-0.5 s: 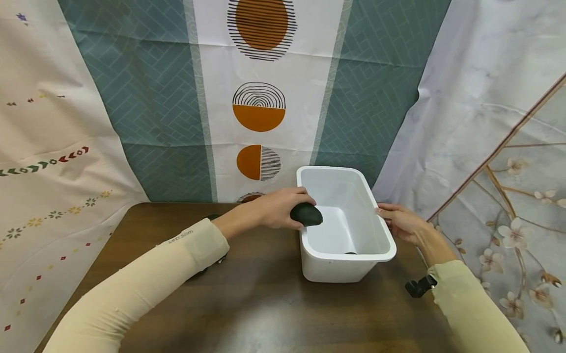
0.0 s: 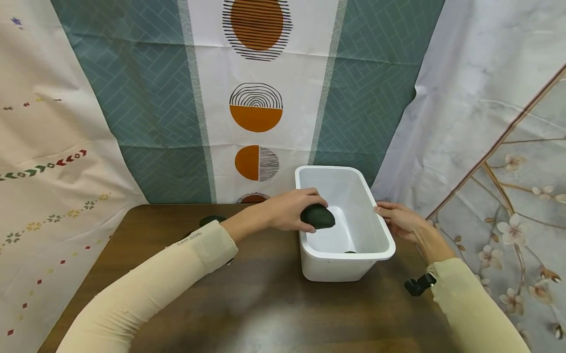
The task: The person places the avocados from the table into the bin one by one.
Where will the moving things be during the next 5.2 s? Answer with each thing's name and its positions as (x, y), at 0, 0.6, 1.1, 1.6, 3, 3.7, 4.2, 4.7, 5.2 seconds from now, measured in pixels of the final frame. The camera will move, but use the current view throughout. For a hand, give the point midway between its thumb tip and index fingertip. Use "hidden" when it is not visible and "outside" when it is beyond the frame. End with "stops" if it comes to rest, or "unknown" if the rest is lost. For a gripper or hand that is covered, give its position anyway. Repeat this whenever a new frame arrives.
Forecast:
dark green avocado: (317, 217) (325, 217) (327, 208) (328, 199) (325, 206) (325, 210) (318, 246) stops
left hand: (320, 220) (328, 221) (332, 211) (331, 198) (326, 203) (327, 206) (325, 199) (311, 195) (301, 192)

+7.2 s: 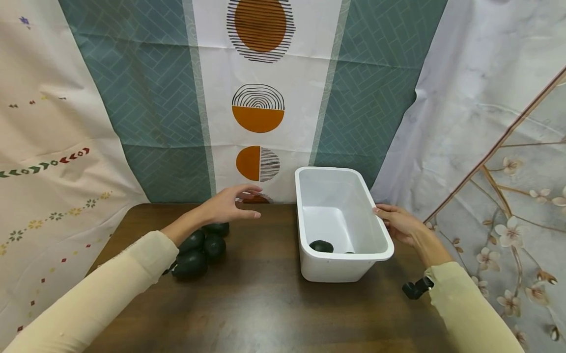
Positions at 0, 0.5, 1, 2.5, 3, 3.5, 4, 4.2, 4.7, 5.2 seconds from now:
dark green avocado: (218, 228) (218, 228) (218, 228) (219, 221) (220, 219) (218, 212) (228, 214) (234, 216) (245, 222) (248, 228)
left hand: (258, 203) (247, 208) (233, 215) (218, 223) (217, 222) (219, 217) (233, 218) (240, 221) (250, 225) (253, 230)

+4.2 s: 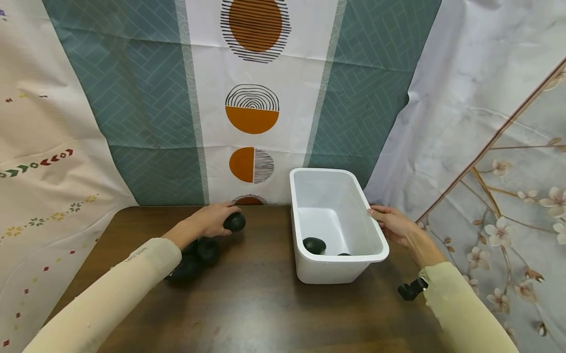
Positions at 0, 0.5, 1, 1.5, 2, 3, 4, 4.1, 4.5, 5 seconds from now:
dark green avocado: (233, 223) (245, 226) (248, 231) (254, 237) (263, 239) (269, 227) (269, 218) (270, 217) (276, 211) (281, 206)
left hand: (234, 223) (245, 228) (248, 232) (254, 239) (263, 241) (271, 228) (272, 220) (273, 218) (280, 213) (285, 209)

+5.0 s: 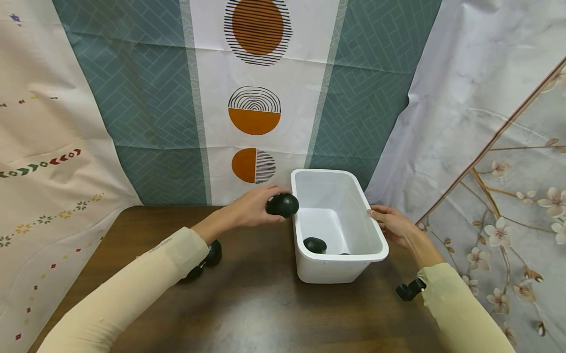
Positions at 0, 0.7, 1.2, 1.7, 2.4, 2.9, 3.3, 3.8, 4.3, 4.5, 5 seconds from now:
dark green avocado: (282, 205) (297, 198) (311, 198) (315, 194) (321, 202) (327, 208) (328, 212) (315, 235) stops
left hand: (286, 208) (301, 199) (314, 199) (315, 192) (319, 200) (324, 204) (327, 208) (327, 208) (317, 205) (313, 206) (295, 205)

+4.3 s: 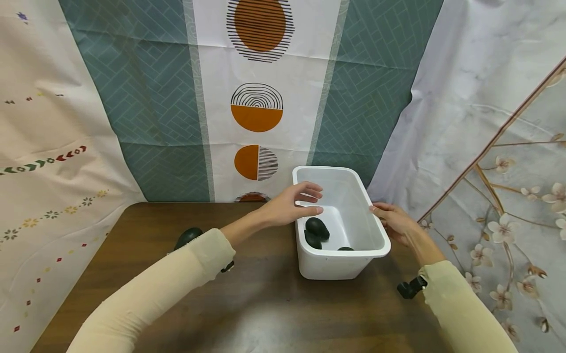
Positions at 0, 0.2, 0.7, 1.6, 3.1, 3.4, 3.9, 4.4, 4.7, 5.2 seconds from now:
left hand: (319, 201) (315, 202) (296, 201) (262, 201) (229, 225) (222, 232) (214, 240) stops

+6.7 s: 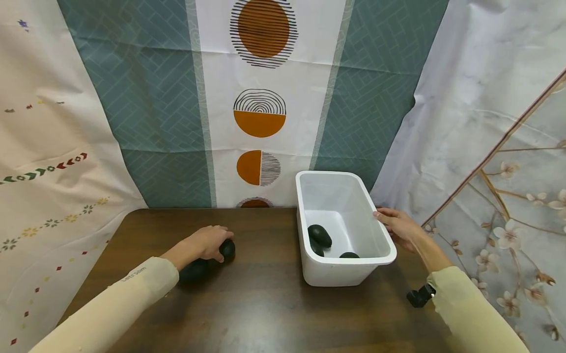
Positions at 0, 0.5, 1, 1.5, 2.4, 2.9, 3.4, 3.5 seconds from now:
dark green avocado: (225, 249) (226, 248) (225, 247) (226, 250) (252, 244) (262, 240) (275, 232) (277, 229)
left hand: (225, 249) (226, 248) (226, 248) (225, 249) (254, 247) (264, 244) (278, 235) (279, 232)

